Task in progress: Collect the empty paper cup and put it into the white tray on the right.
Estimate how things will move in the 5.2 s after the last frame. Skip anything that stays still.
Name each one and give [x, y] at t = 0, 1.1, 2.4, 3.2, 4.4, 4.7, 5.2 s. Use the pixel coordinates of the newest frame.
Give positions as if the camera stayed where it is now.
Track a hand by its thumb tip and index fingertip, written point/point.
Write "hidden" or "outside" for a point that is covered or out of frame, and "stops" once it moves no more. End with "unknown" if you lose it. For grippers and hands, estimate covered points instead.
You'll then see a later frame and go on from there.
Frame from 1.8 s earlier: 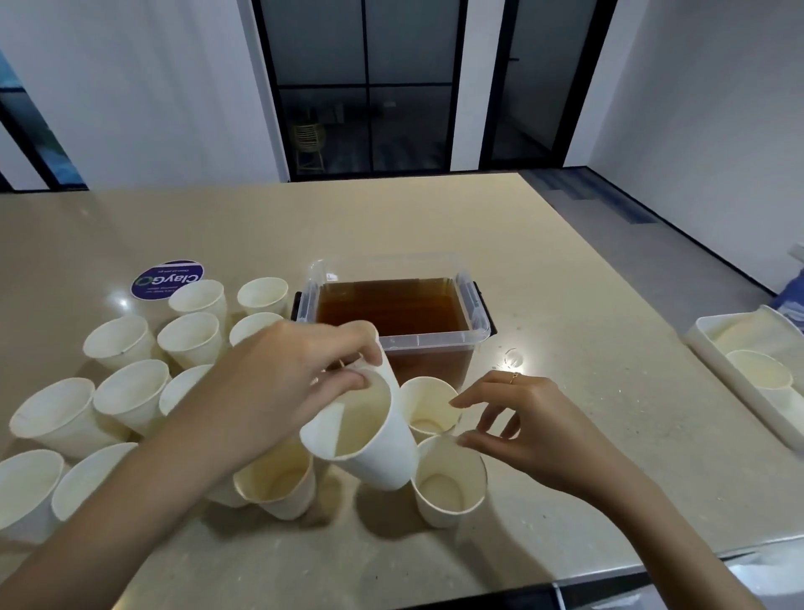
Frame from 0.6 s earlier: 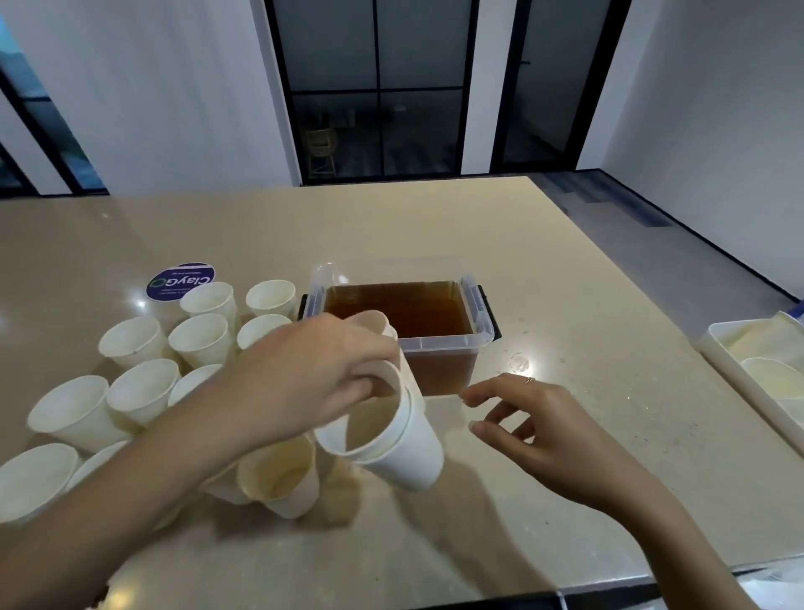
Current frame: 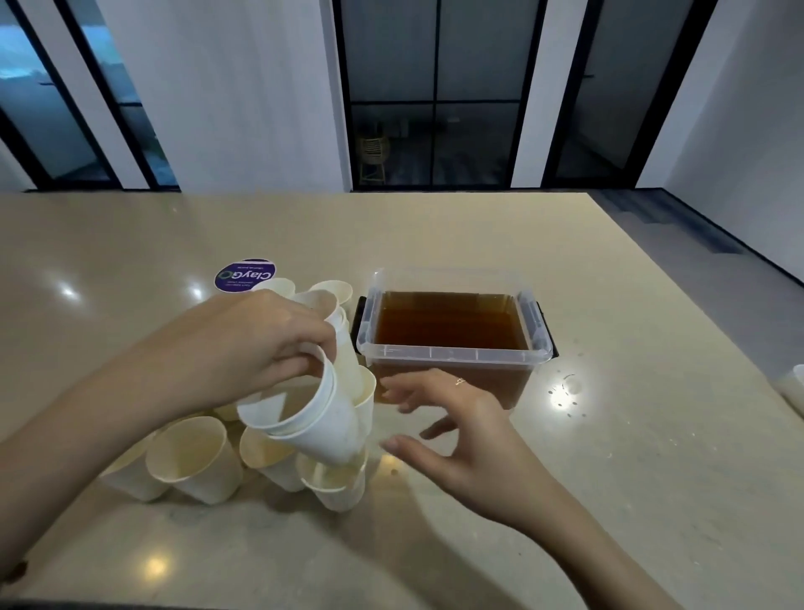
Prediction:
white paper cup stack: [305, 409] [236, 389] [211, 309] [264, 361] [460, 260] [643, 296] outside
white paper cup: [339, 346] [332, 355] [331, 451] [357, 340] [532, 350] [765, 367] outside
white paper cup: [334, 479] [334, 479] [344, 482] [343, 368] [519, 375] [733, 387] hidden
white paper cup: [271, 458] [271, 458] [229, 327] hidden hidden hidden hidden
white paper cup: [270, 385] [270, 385] [270, 385] [270, 385] [472, 284] [633, 318] hidden
white paper cup: [362, 396] [362, 396] [362, 396] [362, 396] [513, 390] [727, 407] hidden
left hand: [321, 365]/[327, 367] [243, 443]/[271, 399] [212, 326]/[231, 285] [248, 428]/[283, 381] [451, 284]/[479, 234] [620, 301]/[663, 258] outside
right hand: [381, 436]/[378, 386] [318, 389]/[344, 316] [315, 489]/[338, 424] [332, 381]/[373, 320] [510, 376]/[558, 317] [723, 375]/outside outside

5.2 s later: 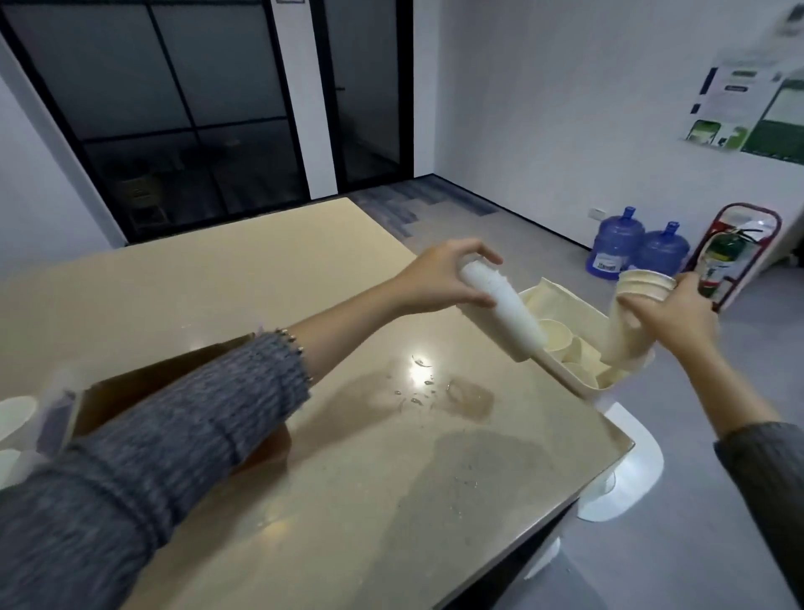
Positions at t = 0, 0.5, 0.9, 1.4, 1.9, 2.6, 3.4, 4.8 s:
white paper cup stack: [502, 309] [585, 348] [590, 350] [589, 366] stops
white paper cup: [634, 317] [612, 322] [603, 312] [589, 321] hidden hidden hidden hidden
left hand: [494, 300]/[498, 265] [587, 344]/[589, 302] [588, 361]/[613, 323] [528, 349]/[548, 311] [258, 343]/[268, 321] outside outside outside
right hand: [619, 295]/[670, 286] [590, 318]/[599, 293] [607, 336]/[605, 292] [612, 300]/[615, 273] [349, 299]/[339, 279] outside outside outside

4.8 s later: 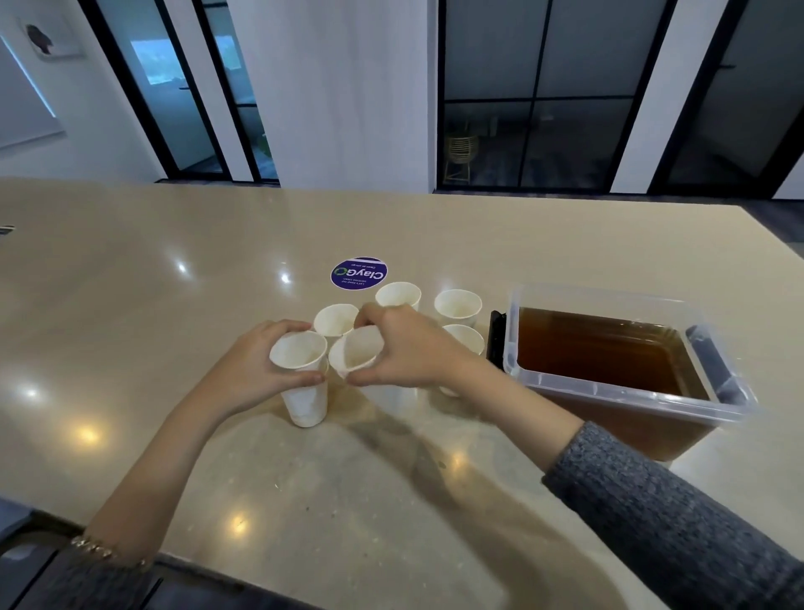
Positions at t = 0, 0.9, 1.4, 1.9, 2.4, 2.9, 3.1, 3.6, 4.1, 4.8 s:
white paper cup: [301, 374] [301, 378] [302, 381] [303, 381] [302, 384] [297, 385] [298, 341] [678, 298] outside outside
white paper cup: [362, 356] [392, 333] [388, 349] [389, 354] [389, 354] [389, 354] [389, 354] [389, 354] hidden hidden
white paper cup: [305, 400] [306, 405] [310, 408] [311, 409] [313, 410] [308, 411] [314, 368] [634, 337] outside hidden
white paper cup: [381, 387] [393, 349] [389, 367] hidden hidden hidden hidden hidden hidden hidden
white paper cup: [403, 353] [403, 353] [397, 381] [393, 386] [393, 386] [393, 386] [393, 386] hidden hidden hidden
white paper cup: [464, 341] [464, 341] [464, 341] [464, 341] [451, 366] [451, 326] [472, 283] outside outside outside
white paper cup: [457, 308] [457, 308] [457, 308] [444, 301] hidden hidden hidden [734, 286] outside outside
left hand: [326, 380]/[315, 332] [322, 385]/[312, 337] [331, 400]/[290, 321] [325, 403]/[296, 334] [326, 403]/[296, 339] [320, 400]/[286, 337] [318, 369]/[286, 293] [684, 324]/[662, 210] outside outside
right hand: [346, 375]/[358, 329] [376, 346]/[398, 292] [374, 361]/[389, 308] [437, 295]/[434, 283] [460, 312]/[439, 307] [453, 284]/[437, 282] [470, 246]/[457, 229] outside outside outside

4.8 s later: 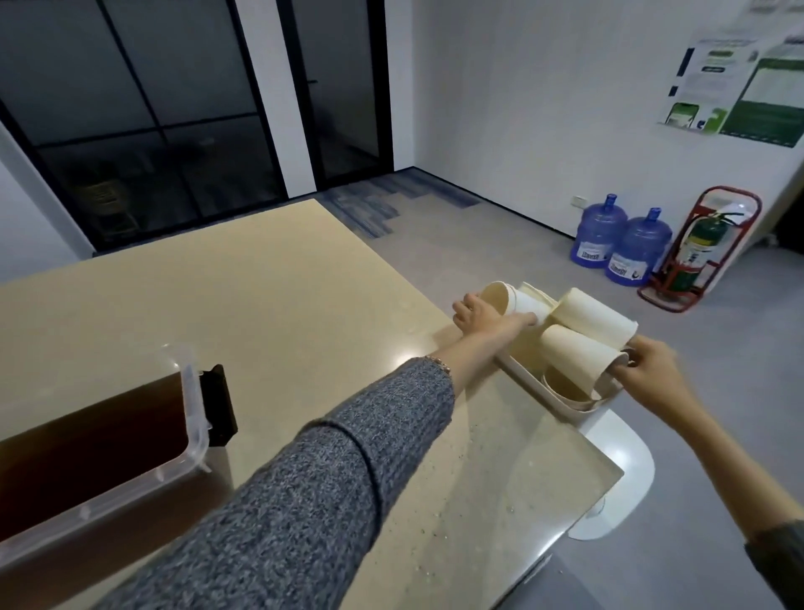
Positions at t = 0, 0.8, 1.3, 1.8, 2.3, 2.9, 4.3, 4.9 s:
white paper cup: [515, 304] [523, 319] [517, 318] [506, 318] stops
white paper cup: [595, 318] [607, 329] [610, 338] [622, 323] [633, 343] [595, 339] hidden hidden
left hand: [535, 315]/[474, 295] [537, 331]/[483, 266] [525, 336]/[479, 270] [543, 369]/[558, 317] [600, 398]/[571, 353] [595, 397]/[561, 345] outside outside
right hand: [607, 366]/[600, 347] [607, 368]/[636, 335] [600, 373]/[626, 339] [611, 356]/[635, 323] [585, 346]/[630, 330] [566, 331]/[593, 304] outside outside

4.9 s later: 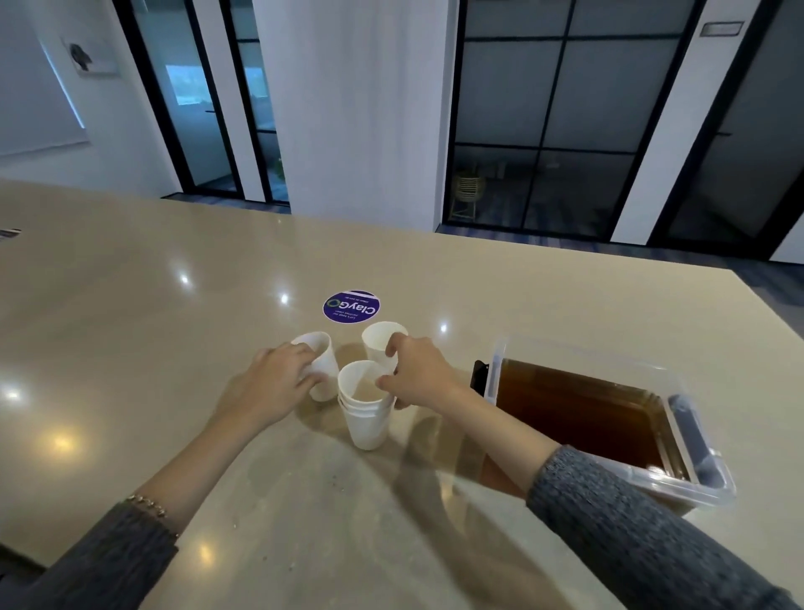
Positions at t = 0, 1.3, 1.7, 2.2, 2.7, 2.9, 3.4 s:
white paper cup: [366, 401] outside outside outside outside stops
white paper cup: [317, 365] [617, 303] outside outside outside outside outside
white paper cup: [383, 340] [595, 253] outside outside outside outside hidden
left hand: [323, 371]/[314, 362] [608, 303]/[628, 270] outside outside outside outside outside
right hand: [387, 379]/[391, 360] outside outside outside outside outside outside

